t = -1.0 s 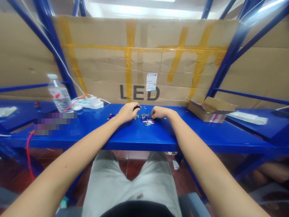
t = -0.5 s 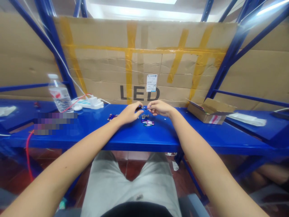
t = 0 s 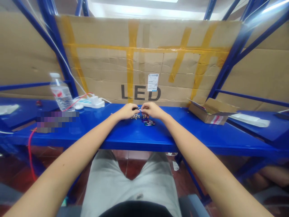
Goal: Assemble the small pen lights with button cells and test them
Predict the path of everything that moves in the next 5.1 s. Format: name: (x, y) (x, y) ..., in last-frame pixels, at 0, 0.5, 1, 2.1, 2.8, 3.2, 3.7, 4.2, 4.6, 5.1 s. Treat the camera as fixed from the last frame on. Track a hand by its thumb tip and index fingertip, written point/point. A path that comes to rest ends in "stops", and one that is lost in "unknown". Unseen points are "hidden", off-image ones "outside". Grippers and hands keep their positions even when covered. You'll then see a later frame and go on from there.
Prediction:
left hand: (140, 111)/(137, 113) (130, 115)/(129, 116) (133, 117)/(134, 118) (132, 112)/(134, 110) (136, 107)/(136, 104) (137, 107)/(137, 103) (123, 91)/(136, 97) stops
right hand: (141, 111)/(141, 112) (139, 117)/(137, 119) (137, 117)/(136, 119) (140, 111)/(137, 110) (141, 109)/(138, 106) (139, 108)/(139, 109) (137, 109)/(133, 107) (137, 109)/(135, 109) (137, 109)/(136, 109) (137, 109)/(135, 107)

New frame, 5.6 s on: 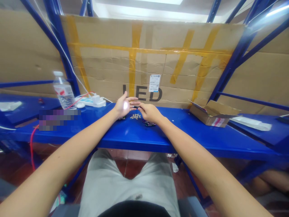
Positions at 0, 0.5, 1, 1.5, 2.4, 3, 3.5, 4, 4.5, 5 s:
black pen light: (137, 107) (137, 107) (137, 108) (138, 107) (138, 106) (139, 106) (138, 107) (147, 105) (141, 109) (137, 110)
left hand: (127, 90)/(139, 98) (126, 89)/(138, 97) (125, 89)/(138, 97) (124, 89)/(138, 97) (124, 89)/(138, 96) (125, 89)/(138, 97) (125, 89)/(138, 97) (137, 107)/(136, 108) (141, 111)/(139, 110) (133, 110)/(134, 109)
right hand: (139, 109)/(136, 107) (139, 109)/(137, 107) (139, 109)/(136, 107) (140, 108)/(136, 106) (140, 108)/(137, 106) (140, 108)/(138, 107) (140, 108)/(139, 107) (148, 106)/(147, 105) (144, 109)/(142, 107) (145, 109)/(144, 109)

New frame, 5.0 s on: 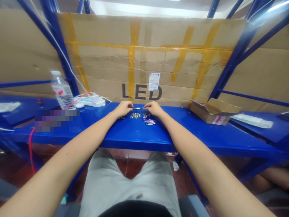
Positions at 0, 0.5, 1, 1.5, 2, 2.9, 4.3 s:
green pen light: hidden (123, 116) (123, 116) (119, 116) (136, 102) (144, 109) (143, 105)
left hand: (132, 109)/(133, 108) (130, 109)/(132, 109) (132, 106)/(133, 105) (124, 119)/(128, 113) (138, 107)/(138, 97) (131, 117)/(132, 117) (143, 107)/(144, 107)
right hand: (145, 108)/(143, 108) (148, 109)/(147, 109) (149, 111)/(148, 112) (153, 112)/(148, 112) (147, 104)/(146, 107) (142, 112)/(140, 111) (143, 108)/(140, 108)

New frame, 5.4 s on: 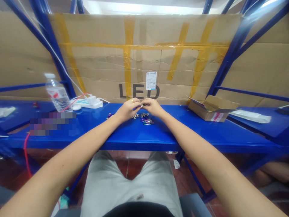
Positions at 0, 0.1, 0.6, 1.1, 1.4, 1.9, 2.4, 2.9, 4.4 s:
left hand: (141, 107)/(142, 108) (140, 107)/(142, 107) (130, 110)/(132, 111) (127, 119)/(129, 118) (126, 119)/(128, 117) (126, 119)/(126, 118) (126, 119)/(127, 119) (131, 112)/(134, 113) (134, 115)/(134, 116)

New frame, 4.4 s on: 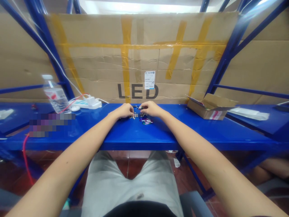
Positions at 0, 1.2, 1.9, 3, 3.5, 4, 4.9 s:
green pen light: (143, 108) (143, 108) (142, 107) (143, 108) (142, 106) (139, 106) (134, 105)
left hand: (133, 115)/(133, 115) (132, 115)/(132, 116) (140, 108)/(142, 108) (134, 113)/(135, 114) (139, 106)/(139, 106) (141, 108)/(141, 107) (136, 102)/(135, 100)
right hand: (141, 111)/(139, 110) (141, 111)/(139, 110) (142, 111)/(140, 111) (142, 112)/(139, 110) (142, 111)/(139, 109) (138, 111)/(140, 111) (148, 114)/(146, 114)

